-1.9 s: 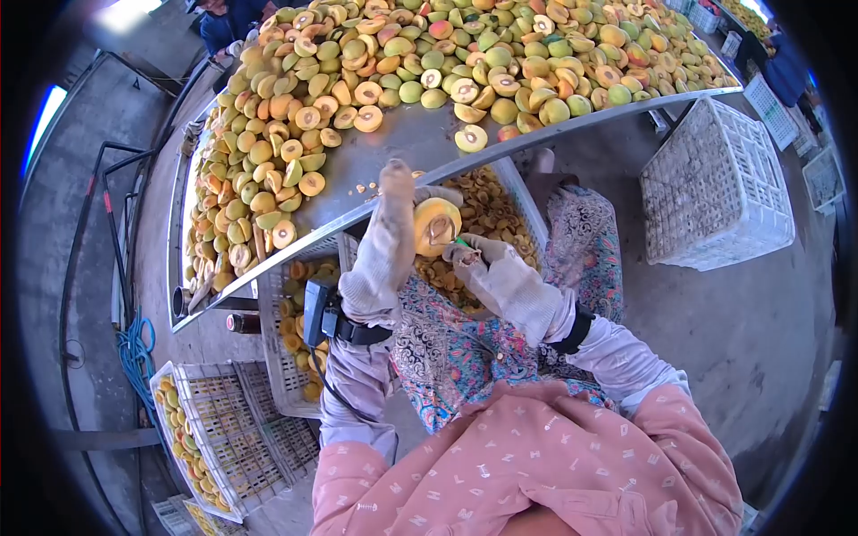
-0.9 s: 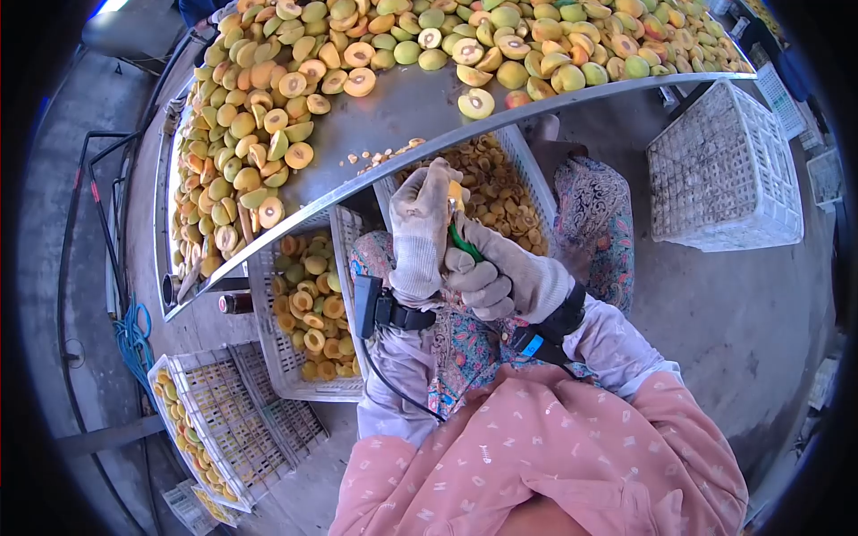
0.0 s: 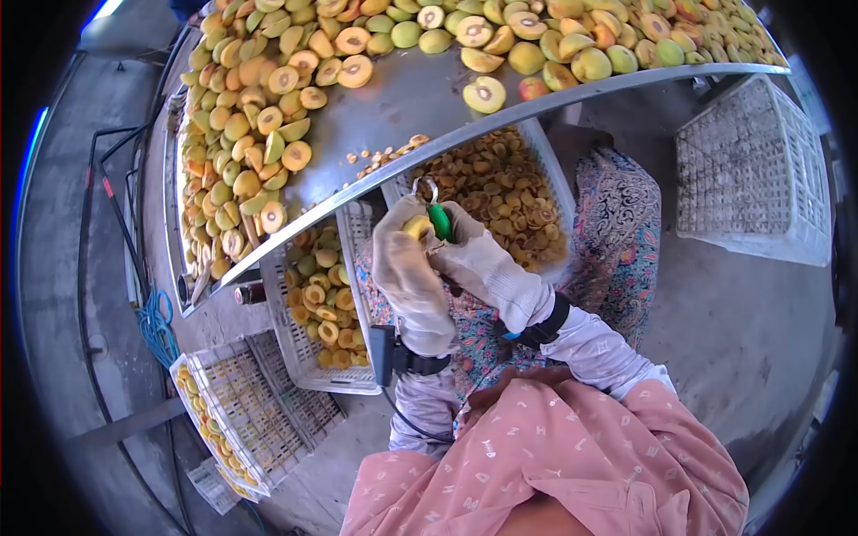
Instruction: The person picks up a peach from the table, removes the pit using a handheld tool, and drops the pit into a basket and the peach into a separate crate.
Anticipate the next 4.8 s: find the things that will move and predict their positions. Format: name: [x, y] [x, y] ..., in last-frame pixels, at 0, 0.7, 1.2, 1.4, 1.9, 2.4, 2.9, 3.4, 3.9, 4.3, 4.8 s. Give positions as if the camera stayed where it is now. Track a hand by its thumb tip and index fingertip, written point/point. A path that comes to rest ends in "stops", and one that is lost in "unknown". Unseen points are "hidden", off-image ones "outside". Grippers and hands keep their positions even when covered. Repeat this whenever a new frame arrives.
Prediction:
green-handled pitting tool: [436, 214] [517, 195] [501, 166] [479, 197] [466, 248] [478, 221] [463, 242] [456, 246] [452, 266] [461, 287] [454, 220]
pale yellow peach half: [484, 94] [484, 94] [458, 118] [455, 168] [439, 238] [443, 237] [441, 227] [439, 232] [455, 238] [462, 228] hidden
left hand: [393, 232]/[409, 205] [426, 140]/[401, 114] [452, 96]/[459, 103] [426, 146]/[456, 136] [385, 229]/[422, 206] [415, 212]/[451, 202] [385, 195]/[439, 179] [391, 205]/[436, 193] [417, 184]/[471, 190] [431, 186]/[477, 199] [270, 297]/[266, 298]
right hand: [417, 238]/[422, 223] [506, 212]/[506, 210] [502, 179]/[492, 178] [478, 215]/[471, 207] [456, 275]/[454, 247] [485, 247]/[465, 248] [464, 263]/[450, 255] [449, 265]/[431, 259] [464, 276]/[447, 290] [469, 256]/[475, 318] [457, 229]/[448, 239]

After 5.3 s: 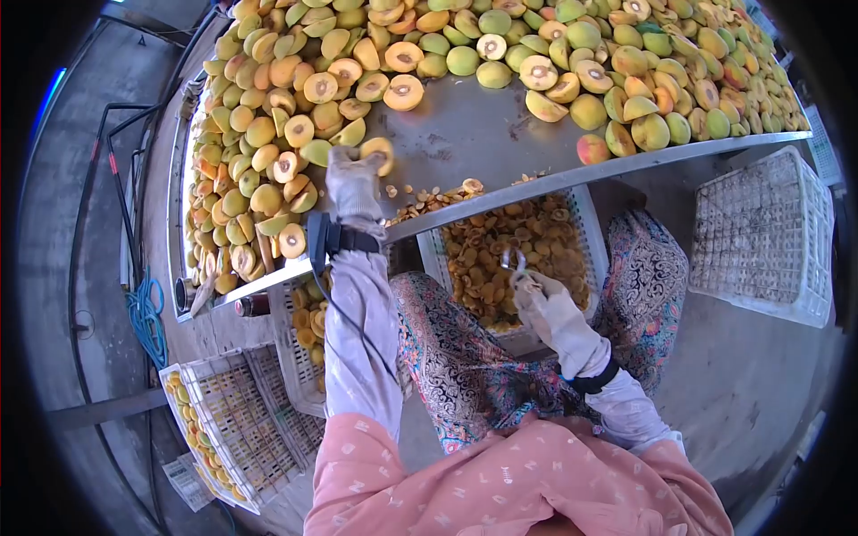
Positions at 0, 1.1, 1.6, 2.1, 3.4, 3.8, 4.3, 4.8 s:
green-handled pitting tool: [517, 271] [507, 369] [512, 413] [527, 340] [522, 343] [519, 384] [524, 432] [519, 402]
orange peach half: [377, 155] [511, 373] [513, 376] [357, 330] hidden hidden hidden hidden
green-skinned peach half: hidden [329, 219] [329, 219] [329, 219] [516, 388] [525, 423] [525, 377] [532, 374]
left hand: [380, 155]/[359, 157] [483, 346]/[525, 305] [471, 331]/[539, 319] [345, 314]/[341, 305] [451, 378]/[521, 308] [470, 436]/[522, 349] [492, 345]/[520, 325] [526, 329]/[552, 321]
right hand: [521, 290]/[511, 284] [506, 384]/[487, 392] [528, 405]/[513, 434] [546, 321]/[531, 372] [522, 370]/[505, 349] [519, 409]/[504, 382] [535, 416]/[532, 449] [545, 370]/[534, 432]

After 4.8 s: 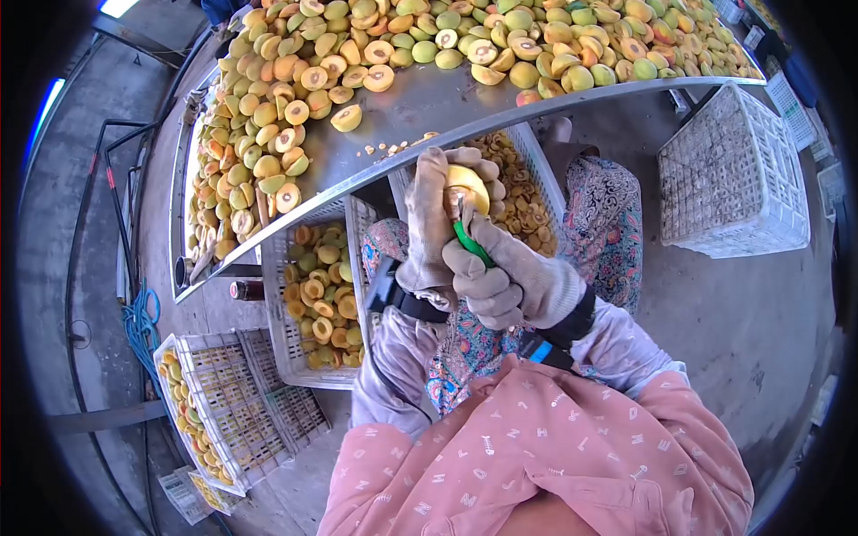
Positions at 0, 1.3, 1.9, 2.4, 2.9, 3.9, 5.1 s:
green-handled pitting tool: [464, 236] [440, 141] [469, 164] [511, 185] [534, 190] [435, 231] [464, 180]
yellow peach half: [347, 118] [425, 110] [473, 125] [526, 130] [539, 136] hidden hidden
orange peach half: [378, 78] [378, 78] [378, 78] [378, 78] [378, 78] [378, 78] [435, 158]
left hand: [452, 158]/[474, 158] [396, 95]/[424, 96] [424, 103]/[458, 96] [506, 98]/[526, 116] [522, 105]/[542, 125] [354, 236]/[343, 215] [387, 145]/[435, 128]
right hand: [482, 207]/[483, 267] [439, 155]/[425, 163] [467, 175]/[452, 185] [529, 166]/[522, 240] [545, 168]/[549, 236] [442, 206]/[448, 256] [453, 194]/[444, 195]

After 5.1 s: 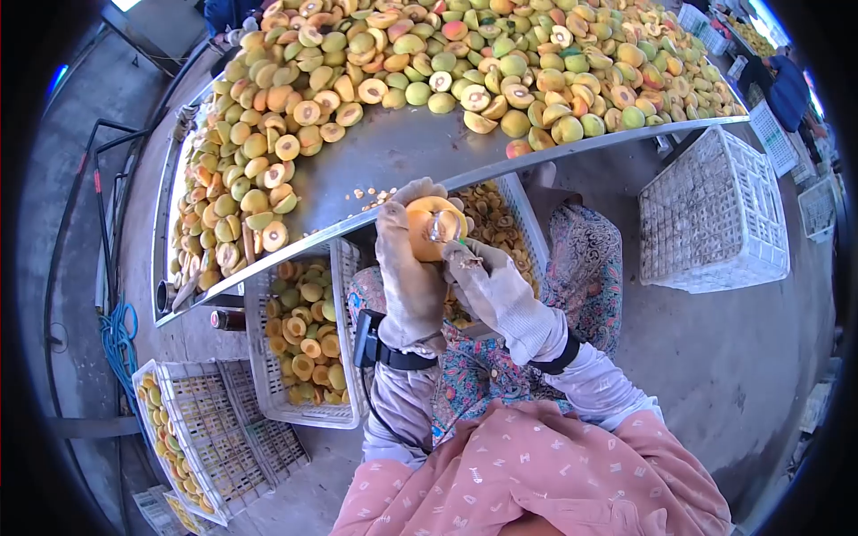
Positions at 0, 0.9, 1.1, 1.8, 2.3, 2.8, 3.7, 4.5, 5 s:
green-handled pitting tool: [457, 241] [449, 301] [450, 289] [426, 296] [424, 315] [421, 321] [460, 273] [450, 232] [462, 266]
orange peach half: [434, 228] [423, 299] [425, 291] [413, 287] [405, 284] [416, 283] hidden hidden hidden
yellow peach half: hidden hidden hidden hidden hidden hidden hidden [447, 212] [464, 245]
left hand: [385, 208]/[432, 190] [378, 252]/[433, 245] [377, 247]/[427, 239] [390, 248]/[414, 244] [386, 239]/[420, 238] [373, 246]/[434, 244] [345, 145]/[334, 142] [438, 190]/[447, 188] [437, 209]/[472, 209]
right hand: [446, 256]/[436, 254] [434, 328]/[444, 304] [435, 315]/[433, 304] [421, 309]/[420, 334] [422, 292]/[430, 340] [426, 297]/[434, 349] [468, 252]/[457, 292] [454, 238]/[442, 249] [464, 269]/[465, 312]

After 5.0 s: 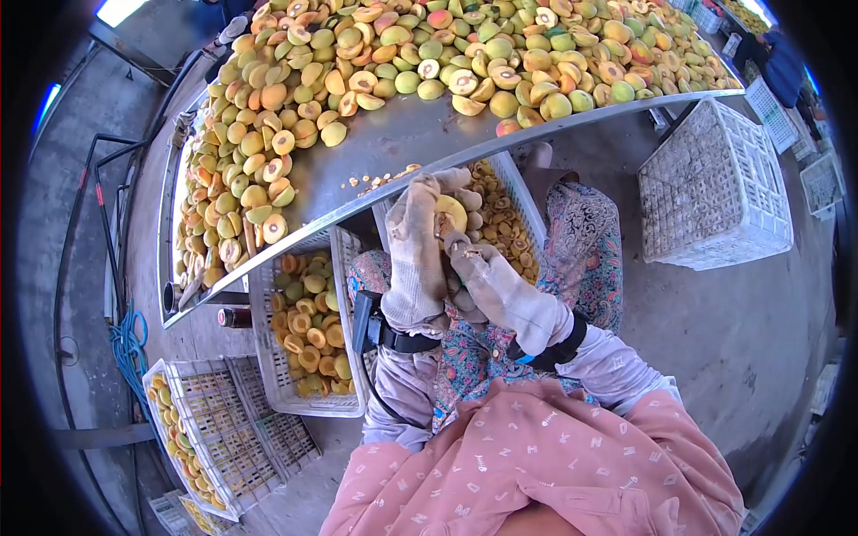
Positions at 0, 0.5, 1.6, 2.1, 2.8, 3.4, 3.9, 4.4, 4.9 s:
green-handled pitting tool: [449, 237] [449, 241] [438, 196] [450, 226] [461, 263] [468, 276] [456, 280] [457, 269] [499, 183]
yellow peach half: [449, 216] [386, 245] hidden hidden hidden hidden hidden hidden hidden
yellow-green peach half: [334, 134] [334, 134] [420, 164] [446, 204] [448, 221] [459, 251] [389, 251] hidden hidden
left hand: [419, 181]/[456, 181] [387, 231]/[384, 223] [381, 155]/[429, 157] [409, 193]/[432, 201] [426, 186]/[450, 196] [449, 200]/[486, 219] [355, 234]/[393, 222] [426, 162]/[390, 137] [462, 106]/[469, 104]
right hand: [451, 240]/[455, 283] [459, 227]/[461, 270] [440, 203]/[432, 216] [447, 224]/[433, 244] [462, 237]/[472, 293] [481, 249]/[488, 303] [469, 253]/[474, 304] [457, 247]/[452, 280] [497, 192]/[485, 198]

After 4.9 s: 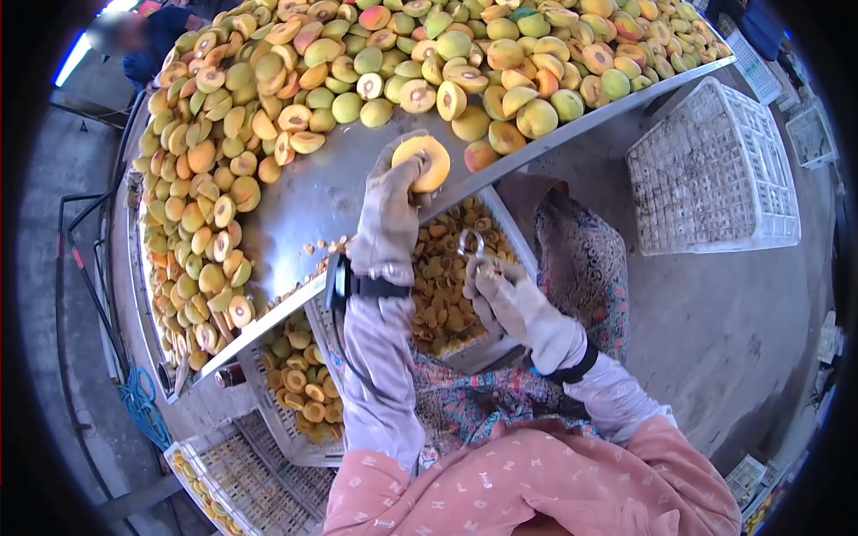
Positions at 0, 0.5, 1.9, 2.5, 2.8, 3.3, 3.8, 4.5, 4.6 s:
green-handled pitting tool: [476, 259] [423, 340] [444, 342] [457, 261] [426, 320] [423, 366] [403, 385] [415, 424] [414, 425]
golden peach half: [422, 162] [402, 348] hidden hidden hidden hidden hidden hidden hidden
golden peach half: [452, 99] [452, 99] [452, 99] [408, 186] [405, 316] [390, 409] [374, 398] [408, 376] [409, 374]
peach pit with flesh: hidden hidden [431, 309] [443, 246] [430, 301] hidden hidden hidden hidden
left hand: [414, 155]/[423, 143] [339, 360]/[373, 302] [280, 317]/[272, 305] [402, 175]/[406, 177] [352, 296]/[401, 281] [332, 430]/[381, 375] [341, 427]/[363, 355] [364, 363]/[419, 356] [359, 366]/[418, 352]
right hand: [475, 275]/[460, 277] [424, 361]/[414, 356] [438, 327]/[444, 357] [452, 276]/[442, 276] [422, 339]/[417, 327] [413, 388]/[415, 372] [397, 402]/[390, 394] [413, 403]/[428, 441] [417, 405]/[437, 446]

